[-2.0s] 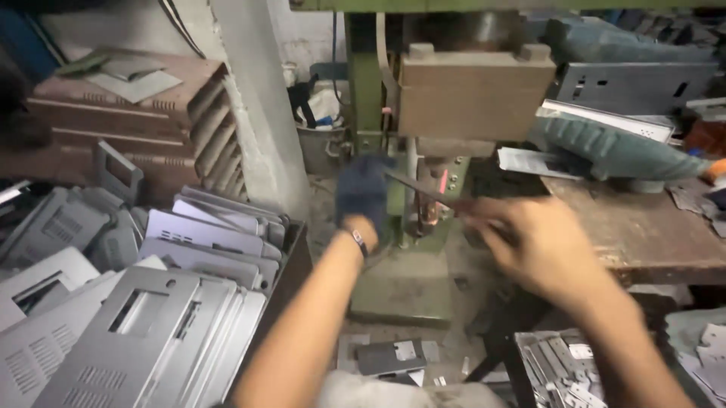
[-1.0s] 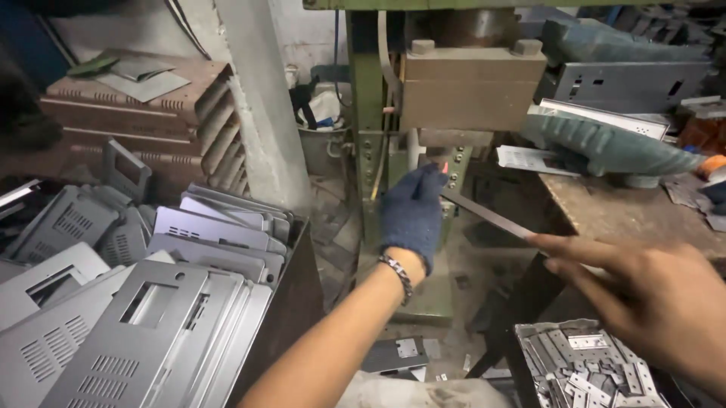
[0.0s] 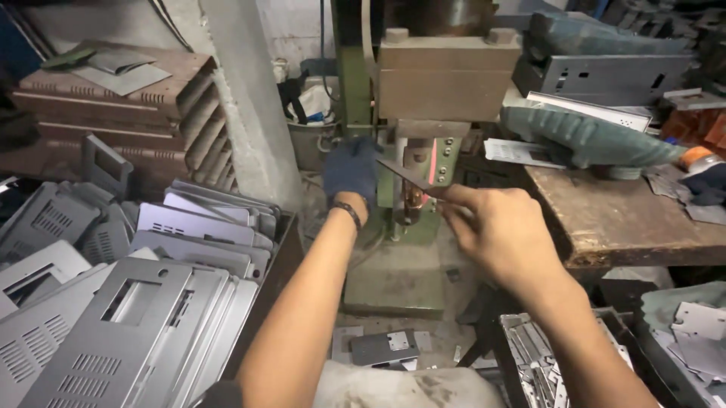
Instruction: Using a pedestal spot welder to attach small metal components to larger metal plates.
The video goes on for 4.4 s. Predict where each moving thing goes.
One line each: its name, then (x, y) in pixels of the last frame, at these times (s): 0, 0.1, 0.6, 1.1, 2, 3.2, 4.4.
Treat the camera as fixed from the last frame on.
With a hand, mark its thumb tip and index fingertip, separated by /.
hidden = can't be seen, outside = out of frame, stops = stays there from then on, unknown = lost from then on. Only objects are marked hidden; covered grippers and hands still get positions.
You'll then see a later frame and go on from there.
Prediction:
flat metal hand file: (429, 189) (432, 183) (449, 194) (489, 215) (427, 176) (426, 183) (424, 176)
left hand: (367, 140)/(369, 144) (368, 142)/(375, 146) (385, 149)/(390, 153) (407, 162)/(418, 171) (368, 136)/(369, 143) (380, 141)/(381, 138) (386, 141)/(391, 135)
right hand: (449, 212)/(446, 198) (454, 214)/(451, 196) (471, 216)/(467, 194) (520, 247)/(509, 220) (450, 202)/(442, 185) (443, 206)/(439, 192) (441, 200)/(434, 185)

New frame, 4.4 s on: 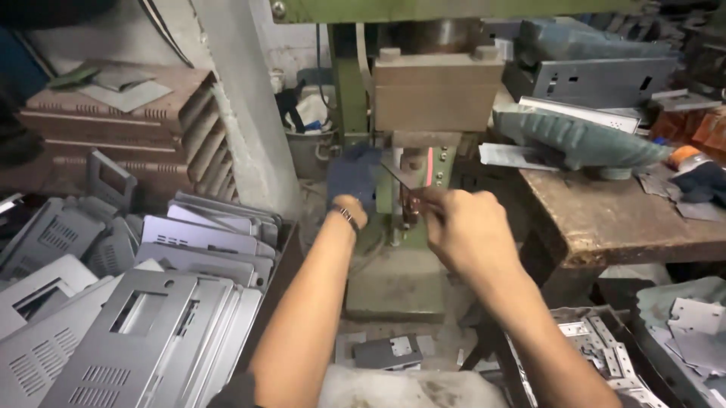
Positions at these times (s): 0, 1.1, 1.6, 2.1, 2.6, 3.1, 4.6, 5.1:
flat metal hand file: (413, 190) (440, 223) (468, 251) (457, 245) (422, 205) (417, 211) (434, 207) (408, 203)
left hand: (376, 157)/(381, 151) (399, 175)/(406, 184) (410, 195)/(410, 202) (404, 193)/(405, 198) (380, 162)/(381, 167) (385, 168)/(386, 172) (390, 161)/(388, 163) (376, 159)/(378, 162)
right hand: (429, 214)/(423, 199) (457, 256)/(449, 229) (497, 300)/(477, 257) (487, 291)/(466, 250) (439, 231)/(429, 209) (437, 241)/(424, 218) (452, 235)/(445, 215) (428, 225)/(424, 211)

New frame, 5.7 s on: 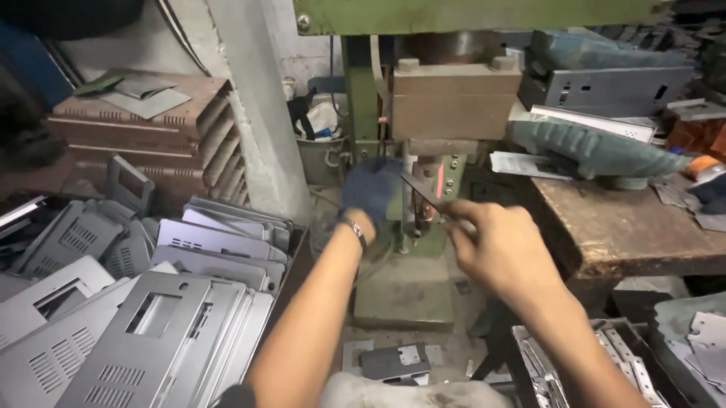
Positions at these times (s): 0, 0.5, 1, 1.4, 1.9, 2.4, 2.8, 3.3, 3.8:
flat metal hand file: (436, 204) (462, 225) (478, 258) (454, 213) (455, 258) (471, 230) (488, 254) (455, 207) (448, 201)
left hand: (398, 165)/(398, 167) (417, 186)/(415, 192) (425, 200)/(421, 205) (405, 168)/(403, 170) (390, 196)/(397, 187) (413, 182)/(420, 178) (421, 192)/(427, 200) (400, 155)/(400, 159) (407, 151)/(404, 157)
right hand: (454, 234)/(447, 212) (482, 257)/(475, 233) (501, 301)/(491, 266) (465, 243)/(459, 221) (485, 313)/(467, 276) (490, 263)/(479, 238) (509, 299)/(498, 267) (470, 238)/(463, 218) (462, 228)/(458, 211)

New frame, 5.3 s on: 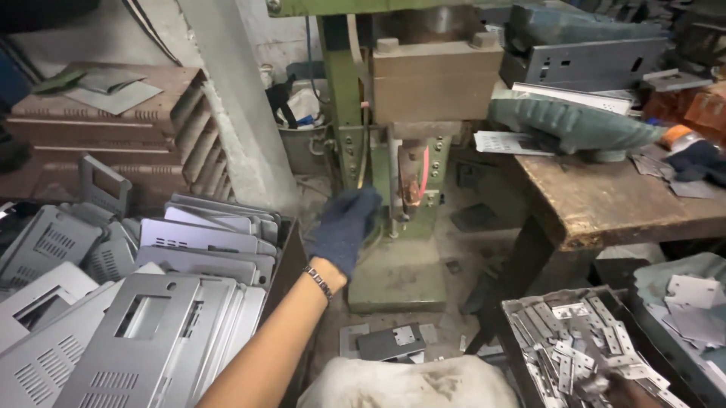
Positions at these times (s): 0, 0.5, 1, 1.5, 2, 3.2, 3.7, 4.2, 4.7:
hammer with dark handle: (641, 391) (672, 352) (720, 294) (495, 239) (476, 249) outside stops
vented metal plate with square window: (127, 345) (127, 345) (127, 345) (127, 345) (127, 345) (144, 356) (239, 288) (378, 308) (393, 312)
left hand: (373, 198)/(378, 199) (323, 220)/(318, 217) (289, 250)/(281, 231) (290, 253)/(280, 228) (290, 252)/(279, 222) (186, 349)/(114, 323) (245, 266)/(261, 267) (384, 284)/(383, 287) (411, 301)/(377, 279)

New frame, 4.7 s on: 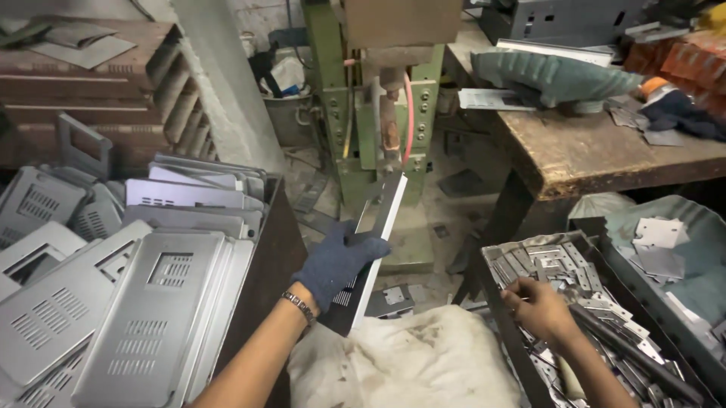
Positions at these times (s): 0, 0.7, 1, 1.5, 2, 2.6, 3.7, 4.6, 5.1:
vented metal plate with square window: (365, 252) (396, 251) (412, 263) (409, 257) (399, 236) (378, 205) (363, 190) (361, 171) (361, 130)
small metal hinge with holes: (518, 295) (513, 258) (483, 247) (423, 225) (427, 225) (417, 209) (405, 199) (405, 178) (404, 132)
left hand: (386, 248)/(356, 232) (416, 255)/(389, 227) (433, 282)/(401, 224) (426, 286)/(390, 215) (416, 283)/(393, 201) (386, 233)/(394, 217) (363, 207)/(359, 187) (360, 189)/(352, 169) (360, 141)/(364, 135)
right hand: (505, 294)/(509, 299) (521, 260)/(513, 263) (451, 240)/(444, 229) (444, 237)/(438, 223) (461, 238)/(446, 232) (441, 236)/(436, 223) (452, 222)/(444, 215) (455, 197)/(446, 194) (454, 146)/(452, 147)

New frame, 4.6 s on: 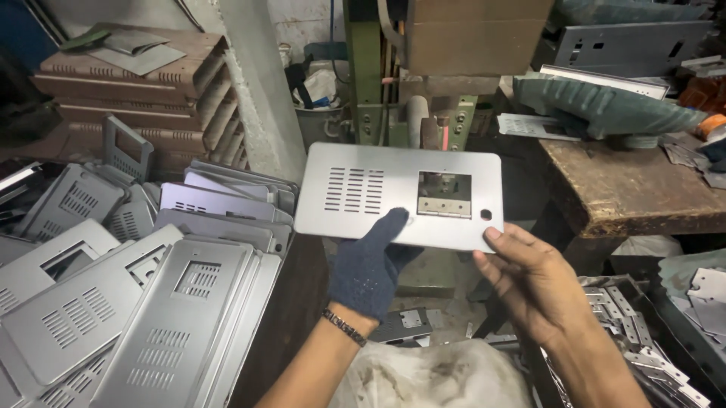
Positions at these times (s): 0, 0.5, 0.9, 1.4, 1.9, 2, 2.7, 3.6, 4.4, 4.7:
vented metal plate with square window: (399, 197) (402, 155) (398, 134) (397, 136) (404, 137) (403, 134) (409, 138) (399, 123) (392, 139) (388, 132)
small metal hinge with holes: (444, 207) (445, 160) (439, 136) (440, 137) (442, 138) (443, 136) (451, 140) (438, 134) (424, 144) (425, 141)
left hand: (397, 216)/(389, 193) (400, 166)/(403, 160) (393, 140)/(397, 137) (398, 143)/(403, 143) (362, 145)/(361, 140) (363, 143)/(362, 136) (375, 144)/(363, 137) (360, 142)/(356, 131) (353, 145)/(350, 142) (352, 151)/(348, 142)
right hand: (495, 231)/(484, 227) (496, 178)/(493, 178) (486, 147)/(480, 148) (491, 150)/(483, 147) (491, 148)/(488, 149) (494, 149)/(491, 150) (500, 152)/(495, 155) (483, 151)/(480, 151) (473, 150)/(469, 152) (471, 155)/(469, 155)

